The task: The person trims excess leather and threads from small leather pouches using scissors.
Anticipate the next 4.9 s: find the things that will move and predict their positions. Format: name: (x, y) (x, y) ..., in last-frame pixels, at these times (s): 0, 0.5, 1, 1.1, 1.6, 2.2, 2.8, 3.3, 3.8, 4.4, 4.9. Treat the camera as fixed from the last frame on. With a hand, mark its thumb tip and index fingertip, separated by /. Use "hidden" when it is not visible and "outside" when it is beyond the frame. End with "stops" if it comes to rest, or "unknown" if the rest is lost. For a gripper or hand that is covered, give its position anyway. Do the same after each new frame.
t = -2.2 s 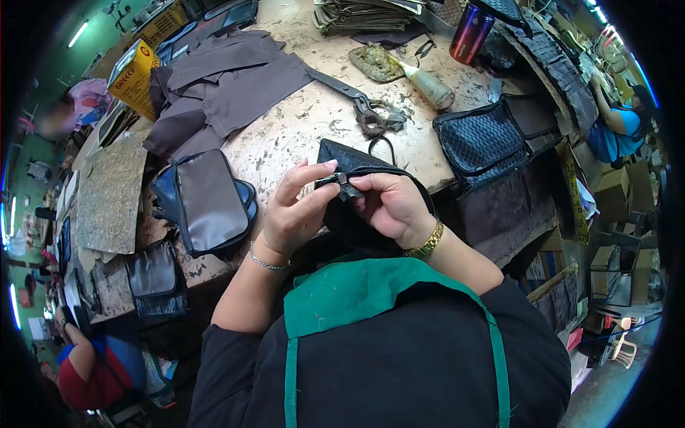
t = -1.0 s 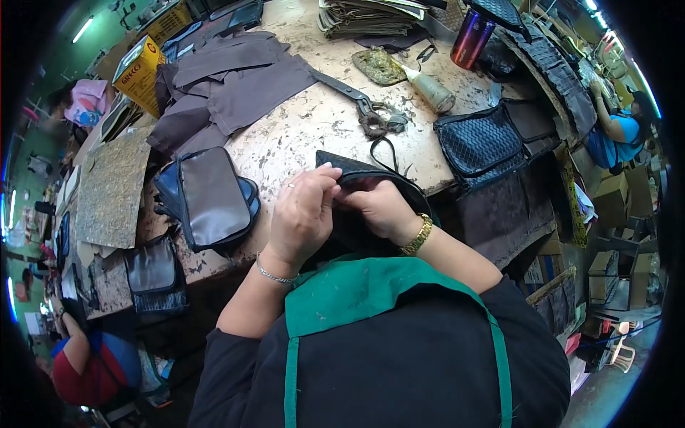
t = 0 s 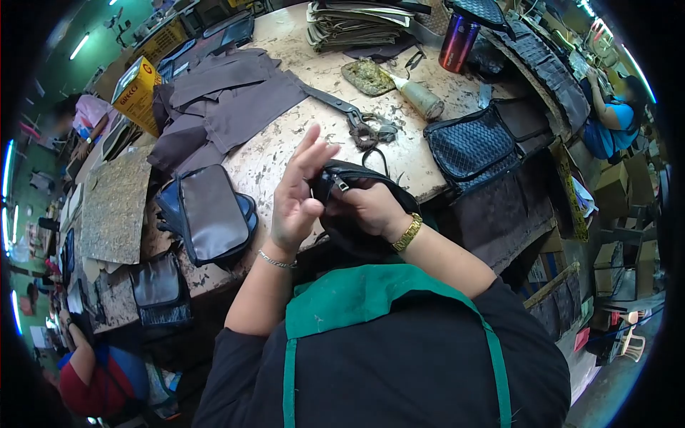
black woven leather zip pouch: (362, 205) (361, 213) (366, 216) (369, 219) (372, 213) (373, 211) (370, 212) (369, 216) (367, 215) (274, 207) (51, 227)
left hand: (325, 197)/(329, 146) (308, 200)/(324, 151) (347, 221)/(340, 164) (357, 224)/(346, 170) (364, 219)/(349, 180) (348, 202)/(337, 168) (340, 195)/(338, 168) (331, 182)/(333, 178) (349, 235)/(346, 185) (225, 225)/(217, 212) (69, 207)/(77, 208)
right hand: (334, 188)/(324, 186) (333, 209)/(333, 195) (356, 188)/(350, 186) (361, 185)/(355, 184) (355, 188)/(349, 183) (350, 193)/(344, 179) (347, 193)/(340, 182) (351, 191)/(350, 188) (360, 203)/(351, 182) (461, 156)/(447, 145) (418, 172)/(414, 174)

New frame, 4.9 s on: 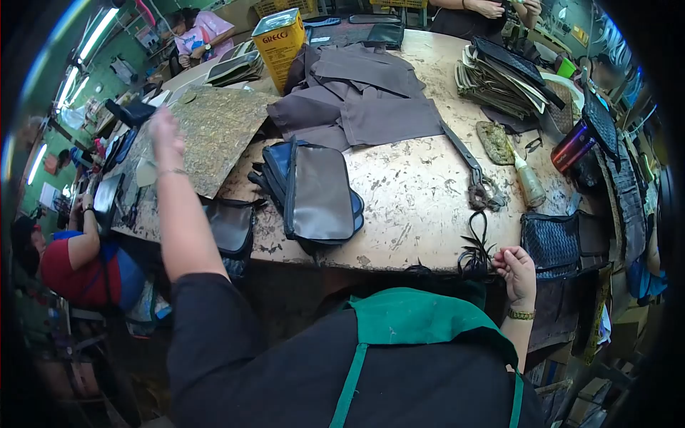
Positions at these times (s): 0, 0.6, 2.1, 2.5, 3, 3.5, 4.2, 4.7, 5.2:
black woven pouch with brown and blue lining: (321, 193) (322, 194) (420, 196) (430, 211) (421, 220) (411, 272) (422, 277) (411, 279) (424, 236)
left hand: (163, 105)/(169, 111) (304, 189)/(285, 188) (376, 170)/(367, 157) (421, 226)/(417, 219) (419, 231)/(426, 209) (432, 283)/(451, 263) (450, 297)/(472, 277) (444, 302)/(448, 297) (437, 233)/(456, 223)
right hand: (510, 250)/(506, 249) (489, 262)/(490, 258) (479, 217)/(483, 212) (440, 255)/(450, 256) (402, 296)/(416, 281) (479, 262)/(491, 258) (479, 276)/(491, 269) (454, 284)/(461, 276) (469, 285)/(479, 259)

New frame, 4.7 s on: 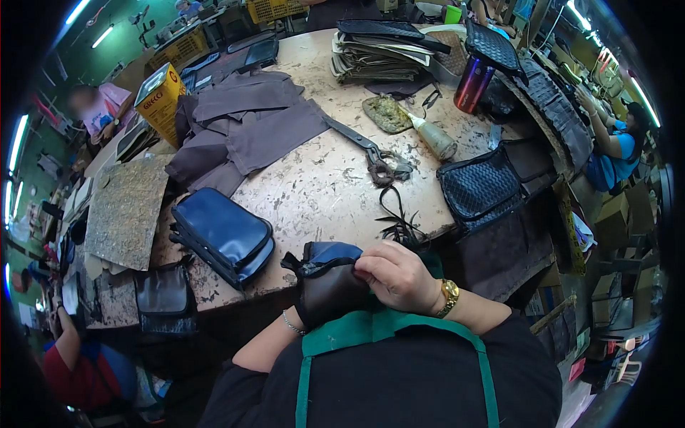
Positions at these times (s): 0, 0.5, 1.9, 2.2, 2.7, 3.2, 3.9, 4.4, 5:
black woven pouch with brown and blue lining: (330, 281) (318, 239) (345, 266) (353, 268) (343, 313) (349, 239) (348, 245) (338, 299) (364, 355)
left hand: (370, 292)/(372, 286) (317, 233)/(336, 215) (323, 244)/(331, 222) (329, 254)/(333, 233) (327, 292)/(336, 252) (329, 257)/(303, 186) (347, 265)/(320, 223) (340, 294)/(322, 256) (342, 418)/(327, 392)
right hand: (365, 273)/(363, 264) (373, 270)/(365, 243) (379, 293)/(372, 282) (364, 295)/(364, 268) (392, 324)/(372, 315) (391, 248)/(375, 236) (377, 272)/(376, 241) (374, 316)/(365, 309) (413, 377)/(409, 363)

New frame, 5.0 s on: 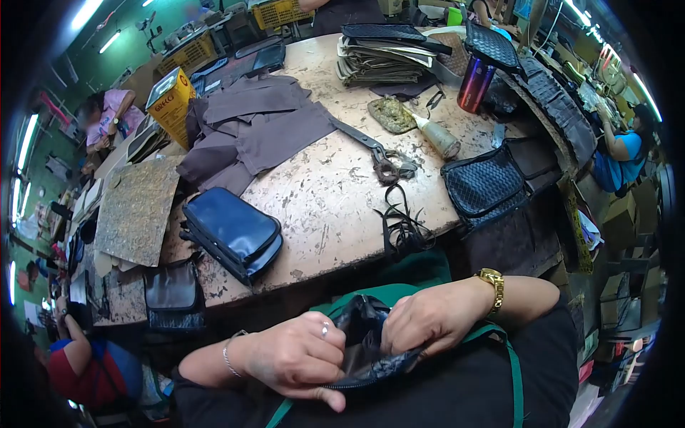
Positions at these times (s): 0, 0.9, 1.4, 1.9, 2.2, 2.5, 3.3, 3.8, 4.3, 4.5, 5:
black woven pouch with brown and blue lining: (366, 342) (352, 345) (356, 326) (355, 251) (350, 255) (362, 301) (363, 211) (353, 234) (356, 251) (363, 262) (363, 274)
left hand: (343, 406)/(328, 379) (275, 379)/(301, 349) (243, 305)/(268, 306) (354, 183)/(345, 179) (307, 214)/(316, 222) (300, 292)/(320, 298) (353, 203)/(333, 163) (348, 201)/(343, 181) (349, 251)/(363, 221) (356, 261)/(365, 242) (366, 269)/(367, 230)
right hand: (415, 365)/(412, 353) (421, 334)/(401, 327) (457, 341)/(436, 336) (385, 242)/(383, 236) (417, 232)/(399, 227) (442, 269)/(425, 270) (364, 275)/(353, 233) (371, 233)/(370, 209) (374, 233)/(376, 214) (375, 236)/(378, 217) (394, 254)/(392, 235)

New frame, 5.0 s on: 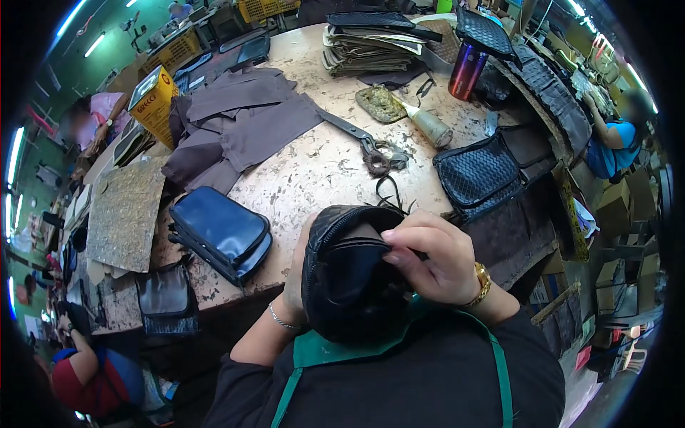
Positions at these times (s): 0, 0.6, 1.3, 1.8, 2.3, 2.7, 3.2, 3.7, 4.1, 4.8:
black woven pouch with brown and blue lining: (355, 276) (352, 283) (362, 251) (372, 313) (379, 288) (393, 260) (364, 231) (378, 229) (363, 225) (355, 219)
left hand: (359, 269)/(358, 228) (370, 281)/(366, 231) (368, 264)/(309, 204) (412, 269)/(414, 244) (418, 211)/(419, 224) (392, 231)/(397, 203) (339, 159)/(362, 177) (279, 203)/(351, 153) (312, 185)/(337, 185) (312, 212)/(301, 211)
right hand: (387, 256)/(385, 237) (379, 278)/(373, 266) (335, 263)/(326, 234) (355, 315)/(328, 287) (357, 308)/(333, 284) (360, 291)/(339, 265) (350, 270)/(337, 256) (375, 223)/(353, 199) (349, 198)/(333, 197) (339, 208)/(334, 201)

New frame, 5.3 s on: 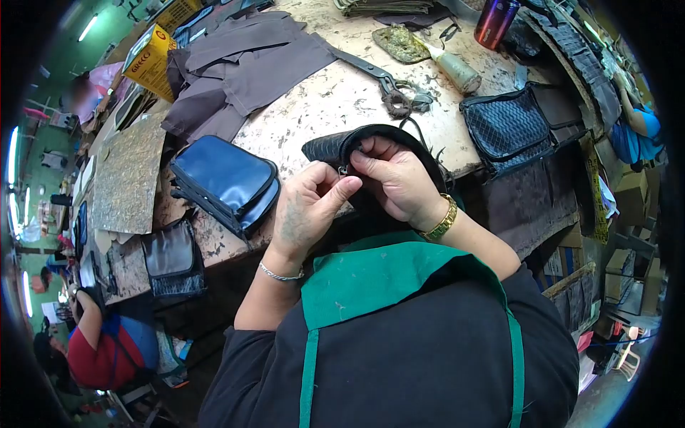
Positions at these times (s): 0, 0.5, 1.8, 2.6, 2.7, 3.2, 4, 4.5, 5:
black woven pouch with brown and blue lining: (369, 166) (368, 172) (49, 219) hidden hidden hidden hidden hidden hidden
blue and brown inside-out pouch: (224, 177) (224, 177) (224, 177) (224, 177) (224, 177) (228, 174) (229, 115) (351, 138) (306, 137)
left hand: (358, 181)/(335, 194) (358, 199)/(341, 211) (53, 219)/(55, 221) (273, 107)/(257, 90) (272, 106)/(259, 91) (199, 176)/(194, 194) (234, 194)/(222, 184) (334, 134)/(305, 100) (326, 147)/(314, 134)
right hand: (360, 154)/(354, 148) (339, 170)/(330, 169) (461, 139)/(452, 140) (375, 135)/(385, 127) (373, 135)/(383, 127) (324, 157)/(317, 129) (243, 96)/(244, 104) (363, 79)/(358, 94) (326, 123)/(338, 109)

